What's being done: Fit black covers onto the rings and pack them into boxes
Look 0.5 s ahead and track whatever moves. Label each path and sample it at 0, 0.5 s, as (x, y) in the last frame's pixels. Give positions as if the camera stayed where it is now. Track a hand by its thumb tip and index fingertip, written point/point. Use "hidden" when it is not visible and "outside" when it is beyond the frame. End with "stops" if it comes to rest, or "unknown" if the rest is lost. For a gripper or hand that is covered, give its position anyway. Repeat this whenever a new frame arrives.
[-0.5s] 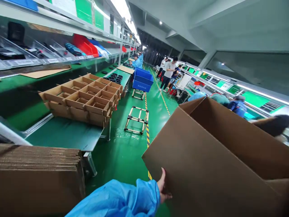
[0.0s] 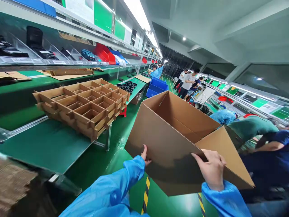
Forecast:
open cardboard box: (181, 142) (157, 105)
right hand: (194, 152)/(199, 152) (164, 114)/(163, 114)

